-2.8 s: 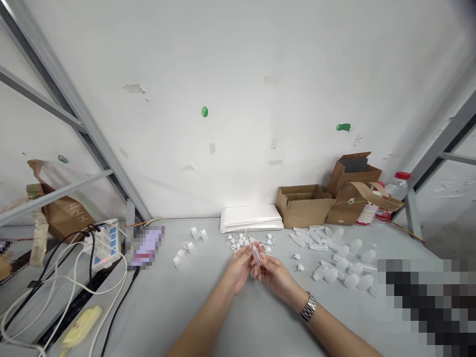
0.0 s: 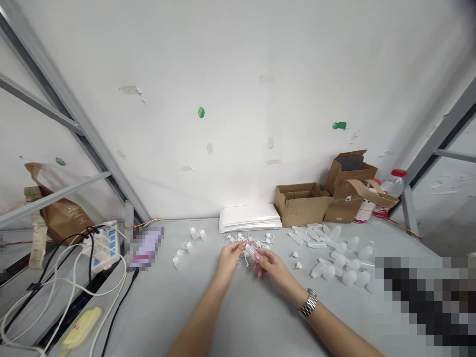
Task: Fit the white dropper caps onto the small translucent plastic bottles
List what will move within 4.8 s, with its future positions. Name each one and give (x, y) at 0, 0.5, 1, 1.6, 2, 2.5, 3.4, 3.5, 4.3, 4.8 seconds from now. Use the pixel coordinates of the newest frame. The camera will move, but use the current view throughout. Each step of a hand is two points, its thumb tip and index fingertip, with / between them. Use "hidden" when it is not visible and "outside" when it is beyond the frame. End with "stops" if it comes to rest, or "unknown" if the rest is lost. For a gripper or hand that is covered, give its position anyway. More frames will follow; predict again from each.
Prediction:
small translucent plastic bottle: (254, 255) (255, 255) (259, 250) (261, 248) (261, 248) (260, 246) (254, 254) stops
white dropper cap: (248, 250) (249, 250) (253, 244) (256, 243) (256, 243) (255, 243) (249, 251) (249, 251) (249, 252) (250, 247)
left hand: (248, 244)/(252, 242) (249, 245)/(254, 244) (255, 252)/(258, 252) (253, 252)/(258, 253) (252, 252)/(257, 254) (241, 239)/(241, 235) (240, 241)/(243, 237) (240, 241)/(242, 237) (246, 243)/(248, 239) (254, 248)/(254, 238)
right hand: (257, 254)/(254, 259) (255, 258)/(256, 262) (264, 249)/(261, 261) (265, 246)/(264, 260) (265, 246)/(265, 257) (264, 245)/(266, 259) (257, 252)/(260, 262) (257, 252)/(260, 263) (258, 254)/(260, 265) (260, 250)/(260, 263)

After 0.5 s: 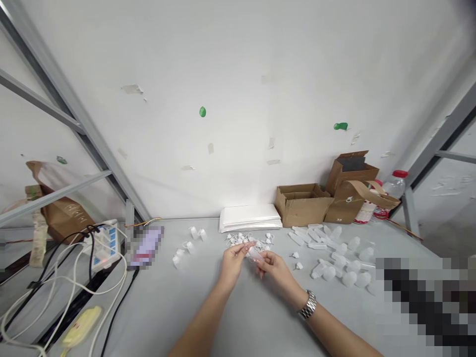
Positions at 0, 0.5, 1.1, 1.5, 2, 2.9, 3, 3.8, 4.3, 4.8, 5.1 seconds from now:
small translucent plastic bottle: (256, 255) (259, 250) (261, 249) (261, 248) (261, 247) (254, 254) (254, 254) (253, 255) (253, 252) (179, 284) (159, 284)
white dropper cap: (249, 250) (254, 244) (257, 244) (257, 243) (256, 243) (250, 251) (250, 251) (249, 252) (250, 247) (181, 278) (161, 278)
left hand: (250, 245)/(254, 244) (255, 252)/(258, 253) (253, 252)/(258, 254) (253, 252)/(258, 255) (241, 240)/(241, 235) (241, 241)/(243, 237) (241, 241)/(243, 237) (246, 243)/(249, 239) (254, 248)/(255, 238) (197, 278)/(195, 271) (169, 278)/(167, 276)
right hand: (255, 258)/(257, 263) (265, 249)/(262, 262) (265, 247)/(265, 260) (266, 246)/(266, 258) (265, 246)/(267, 259) (258, 252)/(261, 263) (258, 252)/(261, 263) (258, 254)/(261, 266) (261, 250)/(260, 263) (258, 255)/(253, 256) (255, 256)/(251, 257)

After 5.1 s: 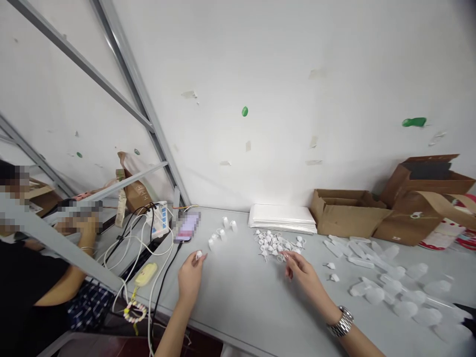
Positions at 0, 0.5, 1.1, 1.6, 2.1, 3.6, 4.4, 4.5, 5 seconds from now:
small translucent plastic bottle: (198, 258) (203, 252) stops
small translucent plastic bottle: hidden hidden (334, 240) (302, 234) (277, 252) (281, 250) (281, 247) (280, 246) (281, 250)
left hand: (205, 256)/(203, 254) (213, 254)/(198, 244) (263, 256)/(258, 246) (264, 248)/(264, 251) (275, 238)/(275, 241) (278, 242)/(284, 243) (276, 239)/(284, 241) (275, 237)/(283, 240) (278, 242)/(282, 241)
right hand: (285, 254)/(280, 254) (285, 256)/(279, 254) (337, 246)/(340, 247) (305, 237)/(304, 234) (278, 256)/(279, 256) (283, 252)/(279, 255) (285, 250)/(280, 256) stops

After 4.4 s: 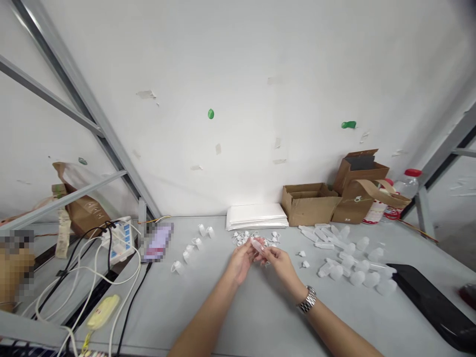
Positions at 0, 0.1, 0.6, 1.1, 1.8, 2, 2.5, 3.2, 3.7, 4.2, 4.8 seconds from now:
small translucent plastic bottle: (257, 246) (257, 245) (258, 249) (257, 251) (266, 238) (264, 239) (260, 244) (260, 249) stops
left hand: (252, 239)/(260, 239) (251, 238)/(259, 239) (254, 242)/(259, 240) (254, 241)/(260, 241) (245, 246)/(238, 242) (248, 256)/(238, 250) (246, 252)/(245, 254) (249, 242)/(247, 244) (247, 240)/(242, 240) (246, 239)/(243, 238) (251, 242)/(249, 240)

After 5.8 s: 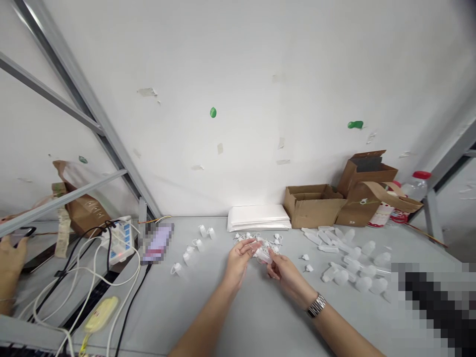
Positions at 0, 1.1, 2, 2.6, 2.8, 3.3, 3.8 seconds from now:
small translucent plastic bottle: (263, 255) (259, 255) (266, 254) (266, 250) (268, 246) (257, 247) (257, 246)
white dropper cap: (257, 251) (253, 250) (258, 251) (259, 247) (261, 240) (250, 241) (252, 240)
left hand: (255, 247)/(254, 241) (252, 245)/(248, 240) (259, 256)/(258, 249) (255, 254)/(256, 254) (252, 249)/(252, 247) (241, 241)/(240, 237) (240, 241)/(241, 235)
right hand: (268, 247)/(264, 265) (262, 252)/(261, 265) (270, 244)/(273, 266) (270, 245)/(269, 258) (272, 243)/(268, 257) (267, 252)/(258, 246) (268, 251)/(259, 248)

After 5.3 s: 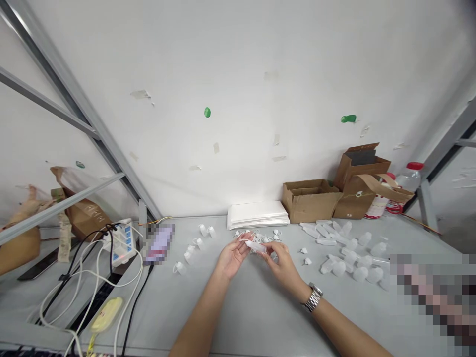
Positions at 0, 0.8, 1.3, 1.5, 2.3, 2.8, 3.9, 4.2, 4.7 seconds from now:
small translucent plastic bottle: (258, 247) (257, 251) (260, 248) (259, 248) (259, 249) (255, 250) (192, 272) (174, 279) (174, 279)
white dropper cap: (250, 244) (249, 247) (251, 243) (251, 243) (254, 246) (251, 245) (190, 269) (172, 276) (172, 276)
left hand: (242, 240)/(245, 235) (245, 240)/(248, 236) (241, 233)/(250, 232) (246, 237)/(250, 233) (251, 240)/(250, 232) (249, 241)/(252, 238) (180, 281)/(153, 272) (234, 273)/(222, 249) (253, 242)/(249, 227)
right hand: (261, 252)/(260, 248) (261, 255)/(260, 255) (261, 251)/(261, 252) (261, 252)/(261, 254) (262, 249)/(259, 259) (259, 251)/(260, 263) (253, 263)/(248, 268) (287, 240)/(283, 236) (313, 233)/(310, 234)

